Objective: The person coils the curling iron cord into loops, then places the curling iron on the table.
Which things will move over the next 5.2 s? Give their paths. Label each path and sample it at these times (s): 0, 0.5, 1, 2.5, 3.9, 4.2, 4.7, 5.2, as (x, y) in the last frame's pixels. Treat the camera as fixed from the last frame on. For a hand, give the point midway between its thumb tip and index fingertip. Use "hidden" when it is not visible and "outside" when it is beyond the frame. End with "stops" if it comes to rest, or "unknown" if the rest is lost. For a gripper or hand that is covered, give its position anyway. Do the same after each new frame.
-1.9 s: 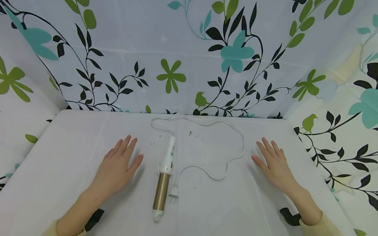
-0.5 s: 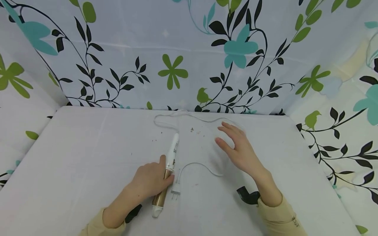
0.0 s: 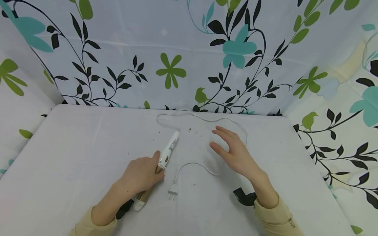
white and gold curling iron with cord: (162, 163) (165, 156) (164, 152) (174, 152) (162, 149) (162, 151) (165, 156) (170, 158)
left hand: (157, 167) (162, 154) (161, 150) (167, 152) (152, 148) (152, 150) (156, 153) (160, 158)
right hand: (209, 139) (207, 138) (207, 137) (202, 142) (198, 162) (200, 156) (205, 149) (210, 147)

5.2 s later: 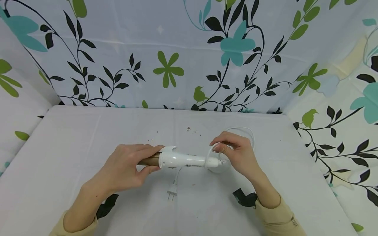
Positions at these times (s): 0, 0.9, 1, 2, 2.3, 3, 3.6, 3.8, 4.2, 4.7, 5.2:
white and gold curling iron with cord: (168, 159) (168, 158) (167, 157) (167, 155) (164, 151) (157, 143) (155, 143) (154, 143) (156, 145) (155, 145) (156, 148)
left hand: (158, 159) (165, 161) (165, 161) (164, 157) (162, 153) (156, 146) (153, 148) (152, 148) (153, 149) (152, 149) (153, 152)
right hand: (209, 146) (213, 142) (213, 143) (206, 141) (203, 144) (196, 157) (193, 159) (194, 157) (191, 162) stops

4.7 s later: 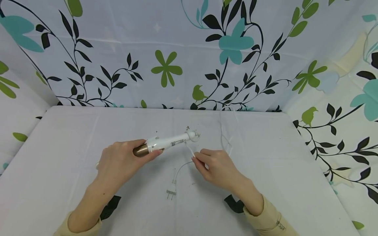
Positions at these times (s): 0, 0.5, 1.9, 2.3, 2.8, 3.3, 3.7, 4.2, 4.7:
white and gold curling iron with cord: (153, 145) (155, 148) (161, 155) (162, 159) (166, 164) (169, 163) (165, 154) (159, 145) (153, 141)
left hand: (151, 149) (152, 152) (156, 157) (159, 162) (163, 168) (167, 167) (164, 157) (159, 148) (151, 144)
right hand: (192, 162) (192, 162) (197, 153) (199, 152) (204, 155) (200, 147) (195, 149) (189, 155) (188, 157)

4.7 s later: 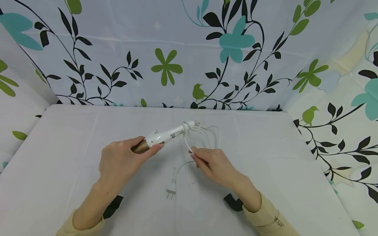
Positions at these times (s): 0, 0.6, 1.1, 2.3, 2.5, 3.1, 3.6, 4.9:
white and gold curling iron with cord: (152, 140) (157, 143) (151, 140) (151, 146) (156, 152) (171, 170) (175, 169) (163, 145)
left hand: (151, 143) (155, 145) (148, 142) (144, 158) (149, 162) (166, 176) (173, 174) (159, 149)
right hand: (188, 156) (185, 164) (191, 158) (204, 143) (207, 139) (202, 145) (199, 148) (193, 150)

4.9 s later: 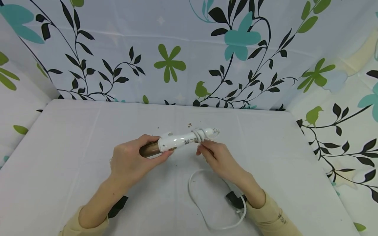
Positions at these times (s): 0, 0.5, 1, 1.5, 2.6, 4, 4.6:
white and gold curling iron with cord: (165, 144) (160, 140) (155, 137) (151, 134) (146, 131) (155, 141) (163, 148)
left hand: (162, 147) (158, 142) (155, 139) (151, 136) (145, 133) (154, 144) (160, 150)
right hand: (196, 149) (195, 146) (196, 146) (199, 144) (190, 157) (192, 156) (196, 151)

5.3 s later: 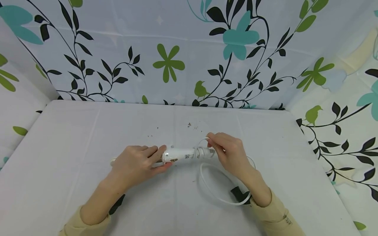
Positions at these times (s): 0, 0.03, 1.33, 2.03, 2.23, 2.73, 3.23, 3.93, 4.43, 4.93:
white and gold curling iron with cord: (168, 155) (168, 155) (170, 161) (171, 159) (171, 156) (168, 151) (161, 144) (157, 140) stops
left hand: (165, 155) (165, 155) (168, 163) (169, 161) (169, 159) (167, 152) (160, 145) (157, 142) stops
right hand: (203, 141) (204, 141) (206, 141) (203, 141) (202, 143) (200, 146) (196, 152) (196, 147) (194, 152) (190, 161)

